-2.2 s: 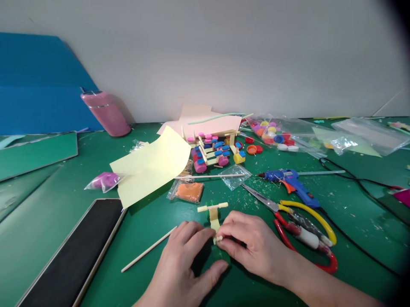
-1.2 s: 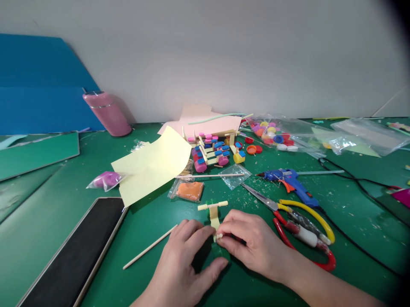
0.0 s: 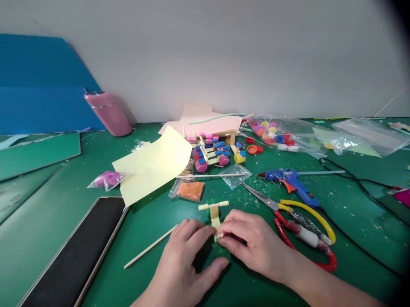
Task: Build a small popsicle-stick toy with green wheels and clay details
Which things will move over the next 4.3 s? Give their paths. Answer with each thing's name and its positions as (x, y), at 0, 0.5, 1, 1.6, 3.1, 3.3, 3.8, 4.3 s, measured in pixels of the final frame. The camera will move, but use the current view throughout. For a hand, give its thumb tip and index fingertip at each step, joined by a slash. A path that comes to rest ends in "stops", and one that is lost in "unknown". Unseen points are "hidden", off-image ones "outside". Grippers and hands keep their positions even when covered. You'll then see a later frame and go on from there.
left hand: (223, 256)/(220, 235) (223, 255)/(220, 235) (224, 256)/(221, 235) (224, 257)/(221, 234) (226, 261)/(222, 239) (225, 260)/(222, 239) (226, 260)/(221, 237) (218, 241)/(227, 239)

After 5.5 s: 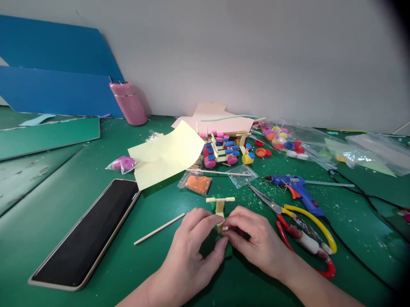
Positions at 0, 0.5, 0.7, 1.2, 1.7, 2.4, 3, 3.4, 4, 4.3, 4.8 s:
popsicle-stick toy with green wheels: (220, 215) (220, 215) (220, 215) (220, 215) (220, 215) (220, 215) (220, 215) (220, 215) (220, 215) (220, 215) (221, 225)
short wooden dowel piece: (224, 229) (224, 229) (224, 229) (224, 228) (224, 228) (223, 230) (223, 228) (224, 229) (210, 226) (204, 224) (193, 222)
left hand: (221, 236)/(227, 225) (222, 242)/(224, 227) (223, 242)/(225, 231) (224, 241)/(226, 232) (224, 242)/(226, 233) (218, 242)/(223, 225) (226, 233)/(230, 227) (225, 228)/(230, 233) (221, 233)/(227, 225) (198, 215)/(206, 212) (180, 222)/(180, 220)
right hand: (226, 231)/(220, 234) (226, 234)/(219, 231) (226, 232)/(221, 234) (225, 232)/(221, 235) (226, 231)/(221, 234) (250, 228)/(239, 214) (258, 214)/(255, 224) (247, 216)/(245, 225) (245, 218)/(244, 226) (244, 218)/(243, 226) (231, 252)/(231, 228)

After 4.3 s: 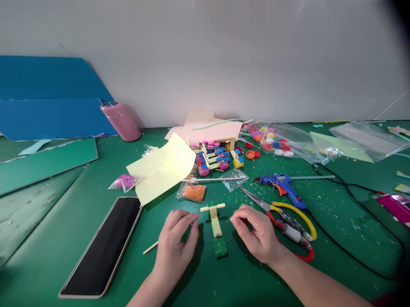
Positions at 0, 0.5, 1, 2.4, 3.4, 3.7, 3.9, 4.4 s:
popsicle-stick toy with green wheels: (217, 229) (216, 230) (216, 225) (214, 221) (215, 216) stops
short wooden dowel piece: (201, 231) (193, 230) stops
left hand: (195, 223)/(202, 220) (182, 230)/(181, 228) (180, 226)/(180, 230) (181, 225)/(182, 223) (182, 224)/(182, 222) (182, 225)/(183, 223) (180, 224)/(181, 222) (246, 290)/(240, 244)
right hand: (234, 222)/(234, 228) (226, 252)/(225, 231) (222, 251)/(222, 232) (235, 229)/(223, 215) (238, 230)/(231, 209) (275, 227)/(270, 217) (295, 227)/(290, 218) (267, 223)/(260, 216)

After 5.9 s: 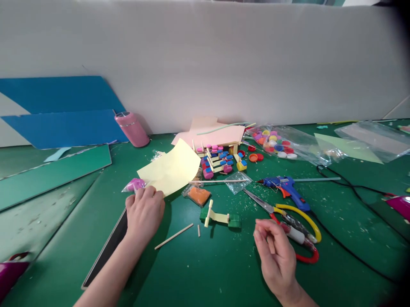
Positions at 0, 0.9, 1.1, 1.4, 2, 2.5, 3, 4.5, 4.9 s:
long wooden dowel: (174, 236) (174, 236) (174, 236) (174, 236) (174, 236) (174, 236) (200, 225) (186, 232) (186, 232)
small bag of orange clay: (199, 195) (199, 195) (201, 195) (201, 198) (199, 264) (236, 260) (235, 260) (228, 260) (226, 258)
left hand: (162, 197)/(164, 198) (198, 193)/(188, 186) (200, 193)/(192, 189) (192, 193)/(189, 198) (184, 247)/(186, 251) (183, 237)/(182, 232) (200, 229)/(196, 237) (236, 253)/(244, 252) (233, 246)/(240, 249)
right hand: (257, 235)/(255, 223) (251, 235)/(248, 226) (250, 235)/(247, 225) (249, 235)/(246, 225) (238, 265)/(231, 236) (234, 270)/(232, 249) (232, 270)/(230, 248) (242, 238)/(245, 260) (243, 245)/(231, 239)

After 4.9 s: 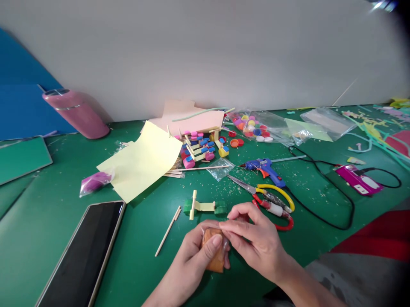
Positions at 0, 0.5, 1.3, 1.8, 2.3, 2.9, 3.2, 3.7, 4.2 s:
small bag of orange clay: (215, 250) (215, 251) (217, 247) (216, 247) (217, 249) (222, 262) (232, 248) (219, 232) (220, 233)
left hand: (222, 236)/(228, 237) (222, 235)/(229, 240) (223, 238)/(228, 234) (225, 239)/(229, 236) (228, 239)/(231, 246) (228, 248)/(231, 234) (226, 256)/(220, 262) (226, 252)/(229, 265) (222, 252)/(227, 267)
right hand: (231, 232)/(218, 229) (233, 231)/(225, 225) (235, 237)/(233, 242) (235, 240)/(232, 244) (236, 237)/(236, 247) (239, 249)/(246, 265) (249, 244)/(258, 259) (234, 251)/(234, 265) (236, 249)/(241, 260)

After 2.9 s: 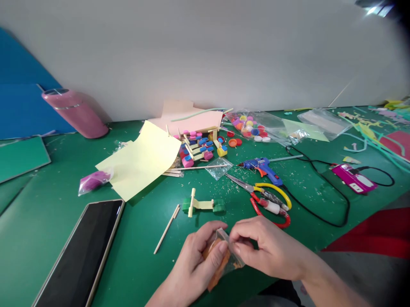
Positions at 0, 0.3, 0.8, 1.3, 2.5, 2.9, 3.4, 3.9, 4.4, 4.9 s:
small bag of orange clay: (220, 258) (230, 245) (218, 229) (218, 231) (219, 237) (220, 238) (223, 242) (220, 242) (217, 240) (219, 232)
left hand: (226, 244)/(229, 231) (224, 252)/(218, 257) (224, 248)/(227, 261) (220, 248)/(225, 263) (226, 241)/(223, 225) (222, 242)/(220, 223) (223, 246)/(228, 232) (214, 250)/(221, 250) (216, 243)/(220, 234) (215, 234)/(217, 232)
right hand: (237, 245)/(243, 260) (247, 240)/(255, 254) (232, 247)/(232, 261) (234, 245)/(238, 256) (241, 233)/(236, 237) (236, 236)/(218, 227) (239, 239)/(216, 228) (236, 245)/(220, 243) (223, 251)/(227, 252) (236, 231)/(215, 222)

